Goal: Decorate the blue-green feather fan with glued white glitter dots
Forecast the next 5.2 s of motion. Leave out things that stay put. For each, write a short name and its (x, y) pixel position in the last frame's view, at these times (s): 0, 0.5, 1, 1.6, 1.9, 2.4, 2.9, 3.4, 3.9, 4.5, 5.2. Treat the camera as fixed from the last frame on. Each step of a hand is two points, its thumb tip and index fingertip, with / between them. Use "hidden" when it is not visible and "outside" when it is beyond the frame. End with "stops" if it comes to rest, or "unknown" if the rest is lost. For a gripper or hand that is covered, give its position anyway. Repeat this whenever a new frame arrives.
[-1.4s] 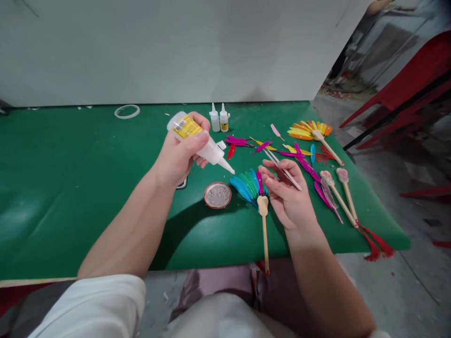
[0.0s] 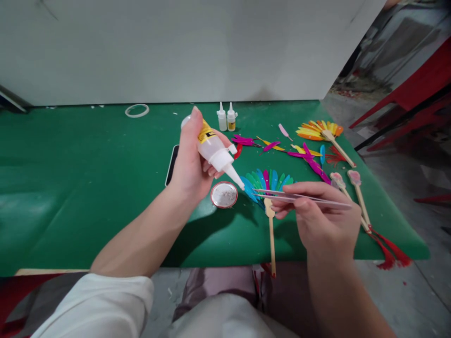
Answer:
large white glue bottle with yellow label: (211, 148) (211, 149) (214, 150) (215, 151) (215, 151) (216, 151) (216, 151) (217, 151) (217, 150) (207, 121) (244, 159)
pink tweezers: (302, 199) (301, 201) (297, 202) (298, 202) (298, 202) (300, 202) (300, 203) (302, 203) (304, 201) (341, 173) (273, 181)
left hand: (182, 94)/(230, 152) (167, 96)/(232, 152) (183, 99)/(235, 154) (204, 104)/(237, 156) (201, 101)/(237, 157) (192, 98)/(239, 155) (205, 106)/(237, 156) (202, 102)/(240, 156) (207, 106)/(240, 154) (209, 120)/(214, 123) (242, 173)/(246, 165)
right hand: (293, 194)/(288, 187) (293, 192)/(287, 193) (290, 193)/(284, 191) (289, 193)/(285, 192) (289, 192)/(285, 192) (293, 190)/(287, 192) (291, 190)/(286, 193) (296, 188)/(288, 193) (296, 186)/(290, 192) (336, 162)/(329, 166) (264, 180)/(262, 182)

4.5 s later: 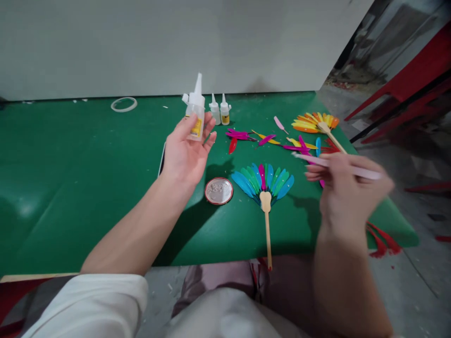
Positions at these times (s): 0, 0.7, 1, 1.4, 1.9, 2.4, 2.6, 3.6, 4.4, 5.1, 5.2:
large white glue bottle with yellow label: (195, 113) (238, 153) (237, 152) (245, 160) (245, 160) (250, 169) (250, 169) (237, 148) (185, 120) (182, 126) (183, 127)
pink tweezers: (337, 165) (268, 176) (269, 176) (269, 176) (269, 176) (270, 175) (270, 175) (282, 170) (240, 191) (235, 196) (235, 196)
left hand: (197, 111)/(203, 115) (236, 168)/(240, 160) (237, 167)/(240, 159) (238, 175)/(246, 166) (239, 175)/(248, 165) (246, 185)/(256, 171) (245, 185)/(255, 171) (238, 165)/(245, 148) (196, 111)/(192, 118) (188, 97)/(173, 125) (189, 98)/(174, 125)
right hand: (332, 154)/(325, 159) (259, 175)/(257, 177) (260, 175)/(258, 176) (259, 175)/(258, 177) (259, 174)/(259, 177) (263, 175)/(261, 180) (261, 174)/(261, 179) (276, 163)/(274, 169) (230, 192)/(226, 192) (227, 198)/(226, 202) (226, 198)/(225, 202)

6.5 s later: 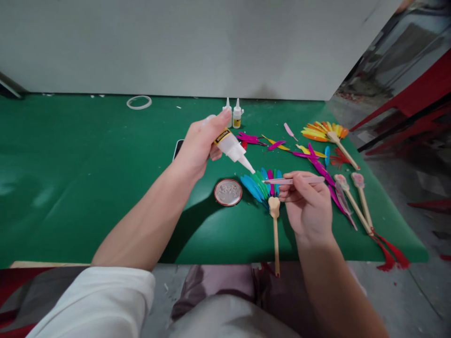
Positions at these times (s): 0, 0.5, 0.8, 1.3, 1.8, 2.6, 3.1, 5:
large white glue bottle with yellow label: (228, 143) (233, 150) (234, 150) (233, 143) (222, 141) (223, 139) (225, 144) (211, 156)
pink tweezers: (294, 181) (305, 186) (303, 186) (308, 184) (319, 182) (310, 186) (306, 188) (319, 182)
left hand: (231, 108)/(223, 140) (239, 108)/(225, 145) (239, 108)/(220, 144) (248, 131)/(233, 142) (235, 118)/(234, 142) (210, 87)/(241, 140) (212, 97)/(245, 143) (250, 178)/(233, 158)
right hand: (294, 174)/(289, 177) (305, 176)/(297, 179) (302, 179)/(294, 181) (309, 175)/(300, 178) (319, 174)/(311, 175) (309, 179)/(303, 179) (305, 183)/(300, 183) (319, 172)/(312, 174)

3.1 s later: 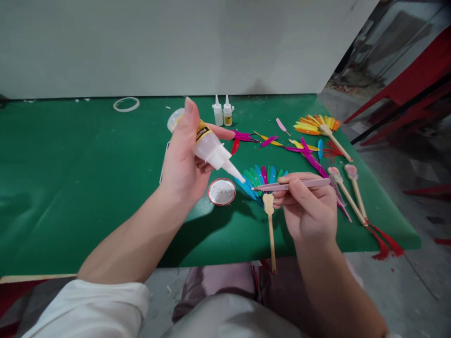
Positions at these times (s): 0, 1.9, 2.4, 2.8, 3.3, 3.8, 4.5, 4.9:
large white glue bottle with yellow label: (204, 144) (184, 158) (206, 148) (207, 145) (208, 146) (208, 149) (218, 141) (204, 150)
pink tweezers: (292, 185) (305, 177) (291, 181) (287, 184) (284, 184) (283, 184) (288, 182) (289, 182)
left hand: (185, 95)/(226, 142) (227, 179)/(211, 159) (187, 101)/(233, 151) (189, 93)/(231, 149) (199, 98)/(230, 151) (205, 110)/(227, 152) (224, 123)/(235, 128) (220, 122)/(224, 155)
right hand: (290, 180)/(285, 180) (305, 168)/(298, 170) (290, 175)/(285, 176) (285, 178)/(279, 178) (282, 179)/(277, 180) (280, 178)/(276, 179) (285, 176)/(280, 177) (287, 176)/(281, 177)

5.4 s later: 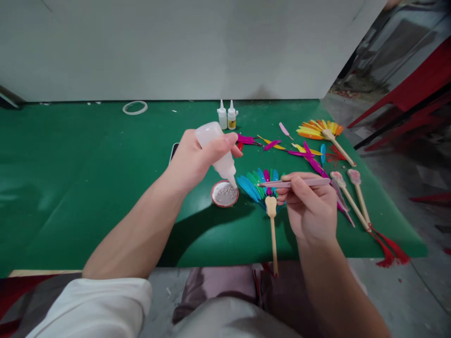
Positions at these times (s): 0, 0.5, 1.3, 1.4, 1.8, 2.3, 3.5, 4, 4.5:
large white glue bottle with yellow label: (217, 151) (210, 147) (212, 148) (212, 148) (216, 150) (208, 138) (213, 144) stops
pink tweezers: (294, 183) (292, 184) (281, 189) (281, 189) (277, 191) (280, 189) (291, 185) (287, 188) (276, 193)
left hand: (234, 133)/(239, 154) (225, 120)/(226, 148) (223, 118)/(237, 141) (224, 118)/(238, 141) (231, 125)/(237, 148) (230, 129)/(226, 139) (209, 117)/(226, 158) (223, 127)/(234, 158) (217, 122)/(234, 154)
right hand: (292, 176)/(288, 176) (290, 177)/(285, 178) (278, 183)/(272, 185) (277, 183)/(272, 185) (274, 185)/(268, 187) (277, 185)/(272, 186) (287, 180)/(282, 181) (284, 182)/(279, 184) (274, 187)/(268, 189)

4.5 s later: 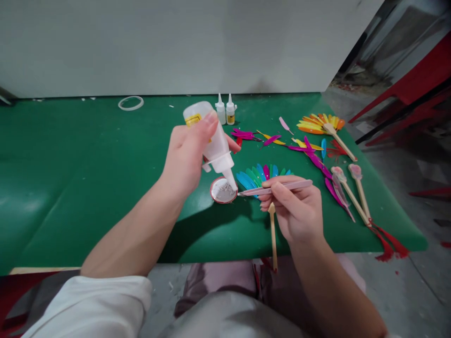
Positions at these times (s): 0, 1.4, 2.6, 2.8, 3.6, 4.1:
large white glue bottle with yellow label: (211, 141) (217, 144) (188, 103) (202, 109) (228, 176) (235, 183)
pink tweezers: (276, 189) (277, 188) (296, 177) (270, 183) (263, 198) (261, 202)
left hand: (212, 115)/(232, 149) (220, 119)/(231, 156) (198, 109)/(194, 104) (222, 128)/(210, 117) (235, 189)/(236, 183) (240, 196)/(241, 187)
right hand: (273, 183)/(267, 185) (274, 182)/(269, 183) (284, 176)/(281, 181) (262, 183)/(259, 187) (259, 198)/(249, 194) (262, 201)/(247, 197)

